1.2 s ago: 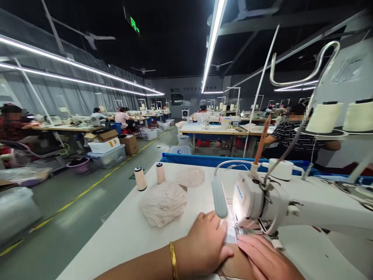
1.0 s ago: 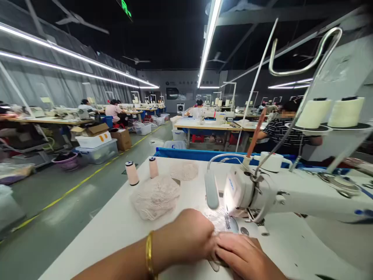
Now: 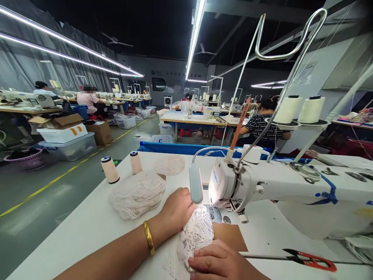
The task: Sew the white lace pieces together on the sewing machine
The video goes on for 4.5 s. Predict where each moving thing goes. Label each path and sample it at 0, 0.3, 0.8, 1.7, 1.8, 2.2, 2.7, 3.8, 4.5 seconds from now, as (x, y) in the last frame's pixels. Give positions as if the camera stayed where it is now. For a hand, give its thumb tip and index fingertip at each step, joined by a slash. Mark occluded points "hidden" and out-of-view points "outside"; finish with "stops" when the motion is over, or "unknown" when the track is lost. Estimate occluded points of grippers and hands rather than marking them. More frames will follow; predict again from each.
white lace piece: (195, 237) (206, 252) (220, 259) (219, 260) (219, 259) (222, 264) (241, 278) (221, 236) (220, 230)
left hand: (193, 203)/(192, 208) (202, 220)/(201, 227) (207, 223)/(217, 226) (209, 222)/(219, 228) (211, 223)/(219, 229) (212, 224)/(221, 232) (213, 238)/(212, 243) (211, 227)/(215, 231) (210, 226)/(214, 228)
right hand: outside/(189, 274) (219, 277)/(211, 269) (224, 231)/(223, 240) (221, 232)/(219, 235) (222, 234)/(219, 229) (228, 237)/(226, 240) (227, 237)/(227, 240) (227, 227)/(214, 227) (227, 225)/(215, 224)

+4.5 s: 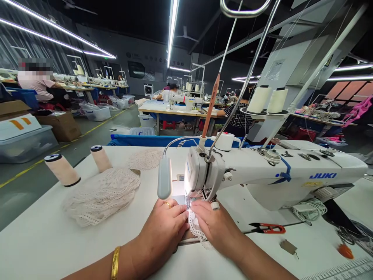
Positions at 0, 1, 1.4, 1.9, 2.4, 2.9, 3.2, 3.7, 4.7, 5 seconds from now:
white lace piece: (195, 221) (194, 204) (194, 209) (195, 212) (194, 208) (193, 208) (191, 205) (189, 207) (188, 211) (187, 211)
left hand: (186, 218)/(190, 220) (188, 211)/(188, 216) (190, 217)/(192, 225) (188, 226)/(188, 237) (185, 222)/(192, 224) (185, 217)/(190, 222) (184, 208)/(188, 215) (179, 197)/(185, 197) (187, 220)/(187, 232) (185, 217)/(186, 226)
right hand: (202, 214)/(191, 215) (200, 206)/(197, 215) (195, 224)/(200, 233) (194, 235)/(202, 238) (197, 227)/(198, 231) (197, 221)/(195, 227) (197, 218)/(192, 218) (197, 220)/(190, 216) (201, 221)/(200, 232) (201, 220)/(195, 227)

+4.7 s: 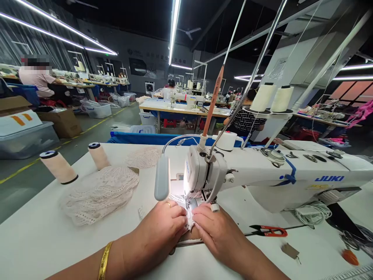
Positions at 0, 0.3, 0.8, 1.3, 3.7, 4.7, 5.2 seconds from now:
white lace piece: (186, 212) (185, 211) (182, 210) (182, 199) hidden hidden hidden
white lace piece: hidden hidden hidden hidden (104, 199) (195, 269) (189, 252)
left hand: (186, 221)/(185, 233) (184, 218)/(184, 227) (181, 231)/(188, 240) (183, 214)/(185, 222) (109, 198)/(108, 200) (186, 238)/(184, 235) (189, 224)/(183, 227)
right hand: (200, 222)/(199, 233) (200, 221)/(194, 228) (199, 227)/(190, 231) (198, 215)/(188, 210) unknown

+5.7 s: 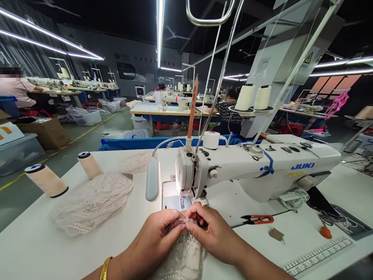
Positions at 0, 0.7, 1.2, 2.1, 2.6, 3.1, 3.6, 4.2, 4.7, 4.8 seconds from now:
white lace piece: (185, 250) (185, 251) (186, 255) (189, 241) (189, 241) (186, 233) (184, 218) (184, 208) (182, 212) (182, 212)
left hand: (186, 223)/(179, 235) (189, 220)/(182, 231) (179, 220)/(178, 225) (180, 222)/(182, 224) (179, 223)/(183, 223) (182, 235)/(180, 230) (178, 218)/(179, 226) (175, 209)/(177, 216) (180, 226)/(177, 226) (184, 228)/(182, 226)
right hand: (186, 224)/(187, 222) (189, 221)/(193, 227) (190, 218)/(191, 224) (193, 213)/(186, 217) (193, 212)/(186, 216) (193, 220)/(186, 218) (192, 216)/(190, 224) (192, 205)/(193, 217) stops

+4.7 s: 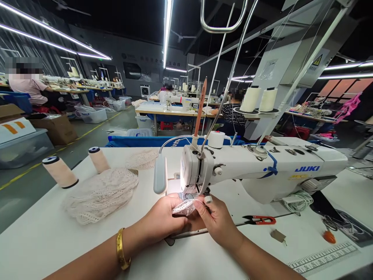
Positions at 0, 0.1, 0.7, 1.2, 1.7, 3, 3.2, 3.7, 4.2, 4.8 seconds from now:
white lace piece: (185, 207) (185, 207) (184, 210) (186, 212) (185, 203) (183, 199) (183, 198) (182, 193) (183, 193) (188, 228)
left hand: (183, 220)/(180, 220) (187, 223)/(185, 221) (186, 216)/(177, 227) (183, 231)/(185, 243) (189, 213)/(191, 227) (182, 215)/(187, 222) (179, 221)/(185, 225) (180, 206)/(184, 213) (179, 203)/(182, 208) (179, 210)/(178, 221)
right hand: (197, 199)/(195, 211) (197, 200)/(196, 212) (196, 203)/(196, 214) (192, 228)/(203, 235) (194, 211)/(199, 221) (201, 218)/(192, 223) (201, 219)/(190, 222) (201, 212)/(191, 212) (200, 209)/(189, 207) (202, 215)/(191, 220)

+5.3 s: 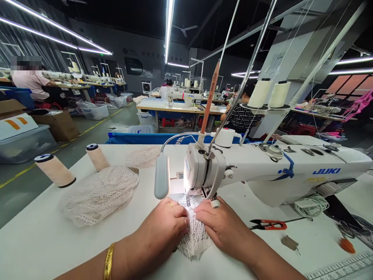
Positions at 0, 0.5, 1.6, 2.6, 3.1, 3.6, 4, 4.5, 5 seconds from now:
white lace piece: (194, 232) (195, 219) (187, 196) (170, 221) (169, 234) (176, 234) (181, 234) (181, 236) (184, 232)
left hand: (188, 221)/(188, 232) (186, 220)/(190, 231) (185, 209)/(186, 218) (172, 204)/(174, 207) unknown
right hand: (206, 218)/(196, 226) (209, 216)/(196, 219) (206, 215)/(195, 214) (184, 231)/(169, 220) (192, 227)/(188, 233) (192, 218)/(191, 214) (195, 216)/(195, 222) (194, 216)/(195, 223) (196, 210)/(195, 215)

